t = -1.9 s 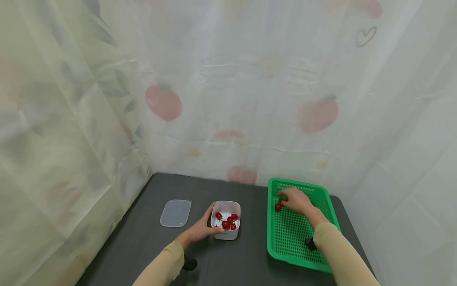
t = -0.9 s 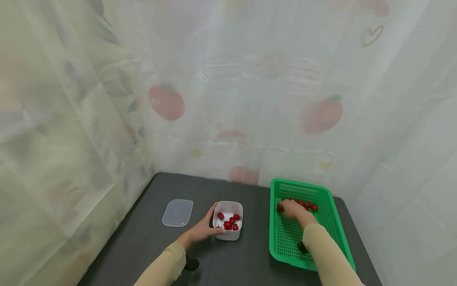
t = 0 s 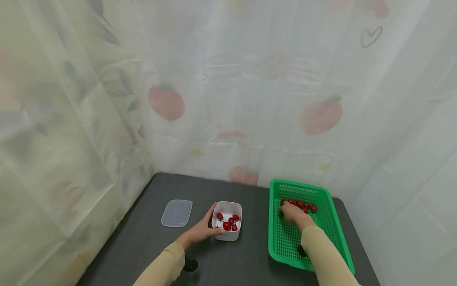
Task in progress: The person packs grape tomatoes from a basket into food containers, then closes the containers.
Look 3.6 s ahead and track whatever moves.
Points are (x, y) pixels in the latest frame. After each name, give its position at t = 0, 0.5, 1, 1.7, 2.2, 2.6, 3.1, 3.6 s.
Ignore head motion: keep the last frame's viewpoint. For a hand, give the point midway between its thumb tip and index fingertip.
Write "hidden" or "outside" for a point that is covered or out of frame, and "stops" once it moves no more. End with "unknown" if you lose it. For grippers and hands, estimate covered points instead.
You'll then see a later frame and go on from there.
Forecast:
red grape tomato: (281, 212) (282, 214) (287, 215) (287, 216) (288, 217) (289, 217) (290, 218) (284, 206)
right hand: (279, 216) (279, 217) (281, 215) (284, 220) (285, 223) (286, 224) (284, 219) (280, 208)

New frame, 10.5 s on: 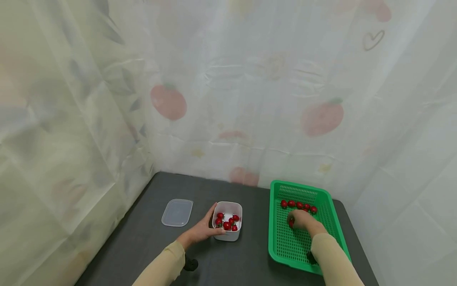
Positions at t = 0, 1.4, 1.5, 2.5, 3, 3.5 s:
red grape tomato: (291, 223) (274, 203) (273, 203) (240, 202) (231, 207) (222, 215)
right hand: (287, 225) (268, 205) (266, 205) (234, 204) (225, 208) (227, 207)

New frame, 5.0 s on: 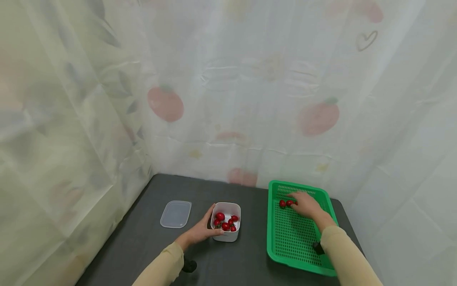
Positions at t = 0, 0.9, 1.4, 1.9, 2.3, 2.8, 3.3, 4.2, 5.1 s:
red grape tomato: hidden (302, 212) (301, 214) (300, 217) (300, 220) (299, 224) (297, 225) (291, 213) (268, 205)

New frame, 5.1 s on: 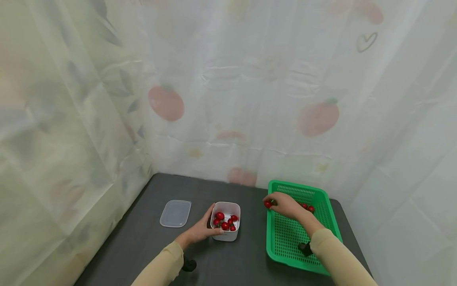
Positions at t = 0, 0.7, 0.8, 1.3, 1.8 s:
red grape tomato: (268, 204) (246, 204) (243, 204) (234, 205) (229, 215)
right hand: (262, 206) (240, 205) (237, 206) (228, 208) unknown

